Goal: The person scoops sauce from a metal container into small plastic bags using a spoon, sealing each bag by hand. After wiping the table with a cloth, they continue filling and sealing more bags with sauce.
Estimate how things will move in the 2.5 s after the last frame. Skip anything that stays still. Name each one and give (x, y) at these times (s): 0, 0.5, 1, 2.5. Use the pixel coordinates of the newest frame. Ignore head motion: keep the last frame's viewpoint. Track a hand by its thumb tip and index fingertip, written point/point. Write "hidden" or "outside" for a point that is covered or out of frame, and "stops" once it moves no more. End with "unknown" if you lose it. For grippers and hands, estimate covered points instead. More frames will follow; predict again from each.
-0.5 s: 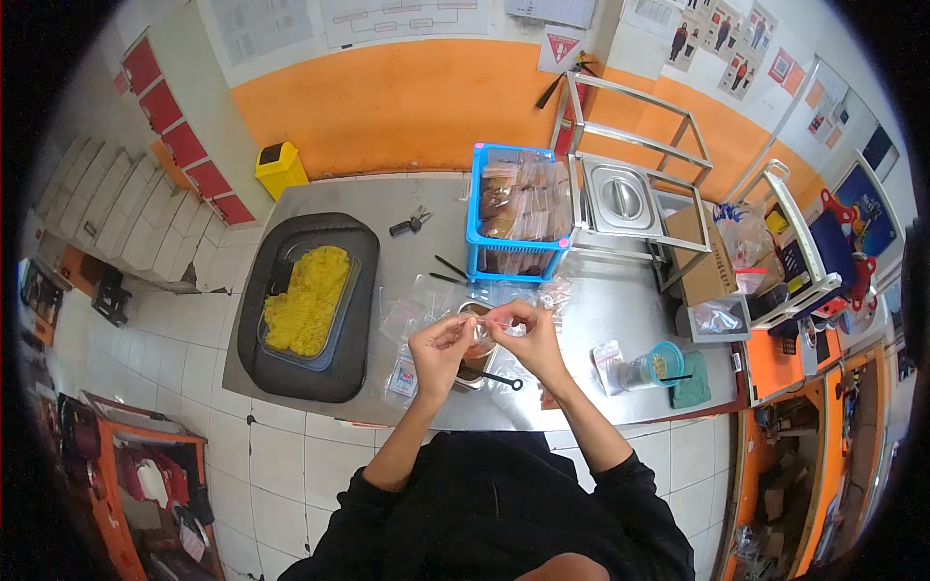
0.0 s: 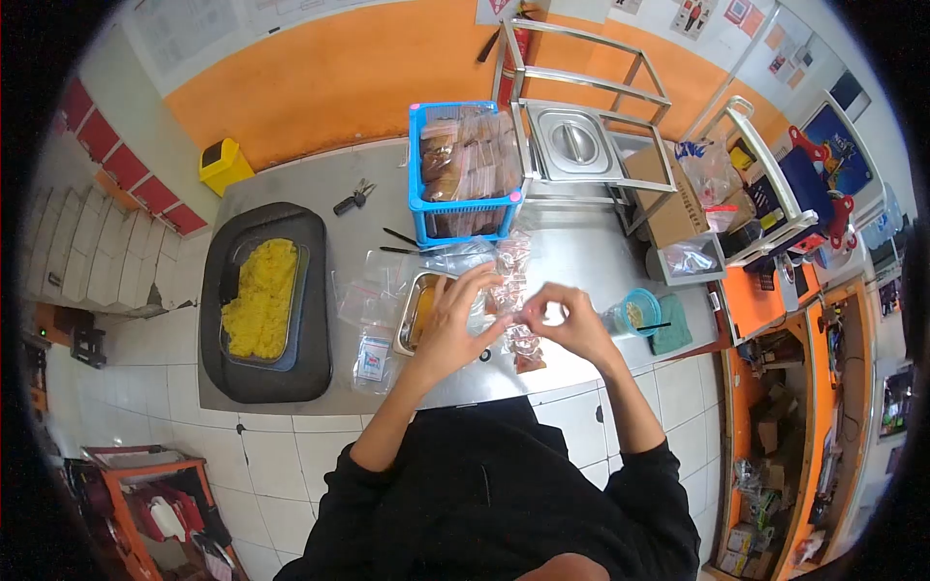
left hand: (502, 307)/(500, 272) (421, 317)/(397, 281) (429, 322)/(416, 291) (414, 324)/(405, 313)
right hand: (527, 314)/(529, 305) (510, 336)/(505, 318) (507, 315)/(502, 315) (420, 338)/(423, 329)

